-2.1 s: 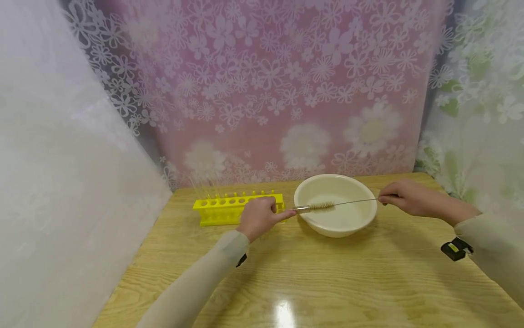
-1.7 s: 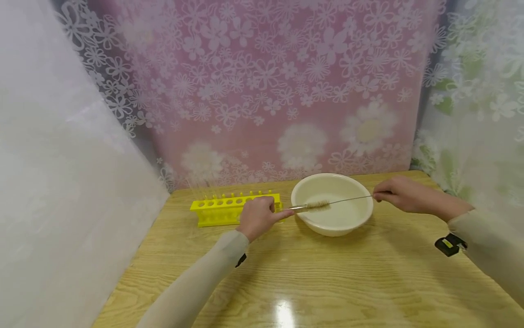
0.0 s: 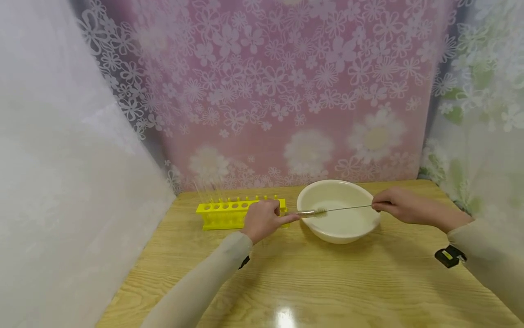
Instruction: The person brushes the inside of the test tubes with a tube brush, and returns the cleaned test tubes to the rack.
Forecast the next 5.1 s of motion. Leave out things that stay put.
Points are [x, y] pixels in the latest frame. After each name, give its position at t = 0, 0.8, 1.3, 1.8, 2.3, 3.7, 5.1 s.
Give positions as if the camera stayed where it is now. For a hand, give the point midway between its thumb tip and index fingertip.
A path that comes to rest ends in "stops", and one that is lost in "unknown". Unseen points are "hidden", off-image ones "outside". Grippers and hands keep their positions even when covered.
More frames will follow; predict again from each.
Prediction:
wire-handled tube brush: [339, 210] [328, 213] [304, 218] [315, 217] [348, 208] [385, 203] [385, 209]
clear glass test tube: [285, 217] [288, 217] [292, 219] [297, 217] [284, 213] [290, 205] [294, 206]
left hand: [292, 219] [298, 222] [305, 223] [310, 221] [292, 216] [301, 210] [306, 205]
right hand: [377, 211] [365, 214] [343, 223] [353, 221] [388, 210] [429, 201] [428, 205]

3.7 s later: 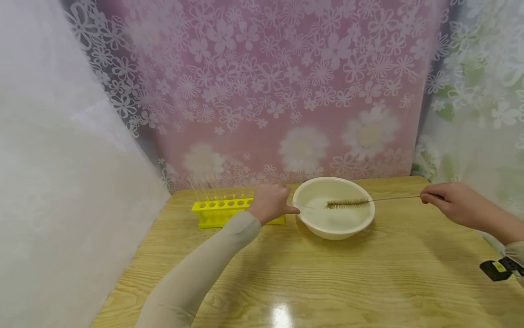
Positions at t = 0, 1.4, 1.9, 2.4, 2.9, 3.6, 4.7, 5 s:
wire-handled tube brush: [380, 200] [380, 205] [380, 208] [376, 206] [373, 207] [372, 205] [368, 206] [365, 206]
clear glass test tube: [286, 202] [290, 204] [288, 193] [262, 177] [258, 165] [263, 174] [266, 189] [267, 190]
left hand: [297, 207] [302, 202] [302, 197] [278, 171] [273, 169] [277, 174] [279, 192] [279, 193]
right hand: [422, 197] [421, 200] [422, 202] [419, 202] [414, 203] [413, 203] [407, 203] [403, 202]

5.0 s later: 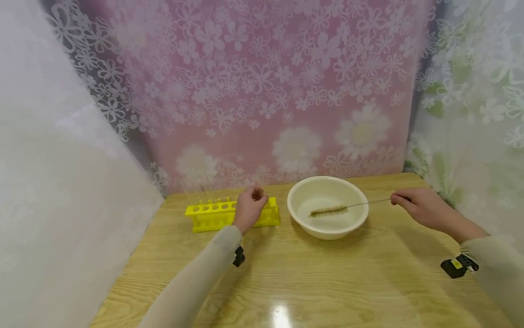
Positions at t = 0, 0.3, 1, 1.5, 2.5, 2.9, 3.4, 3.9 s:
wire-handled tube brush: [358, 205] [354, 207] [350, 210] [350, 210] [349, 210] [347, 212] [347, 208] [348, 205]
left hand: [272, 194] [271, 193] [257, 206] [232, 206] [218, 204] stops
right hand: [395, 200] [389, 201] [383, 206] [383, 207] [381, 208] [380, 208] [384, 205] [386, 202]

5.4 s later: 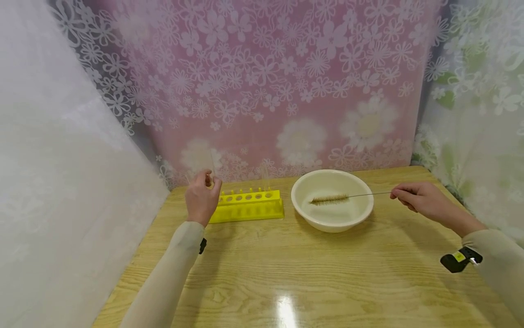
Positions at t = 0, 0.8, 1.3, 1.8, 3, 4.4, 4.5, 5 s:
wire-handled tube brush: [357, 195] [360, 194] [362, 192] [366, 189] [368, 193] [334, 200] [331, 200] [314, 205]
clear glass test tube: [210, 173] [246, 178] [279, 192] [286, 203] [288, 205] [294, 206] [294, 206] [300, 207]
left hand: [221, 175] [260, 175] [287, 195] [294, 206] [299, 208] [307, 209] [308, 209] [313, 211]
right hand: [397, 193] [400, 192] [402, 191] [408, 189] [412, 191] [374, 197] [370, 198] [352, 205]

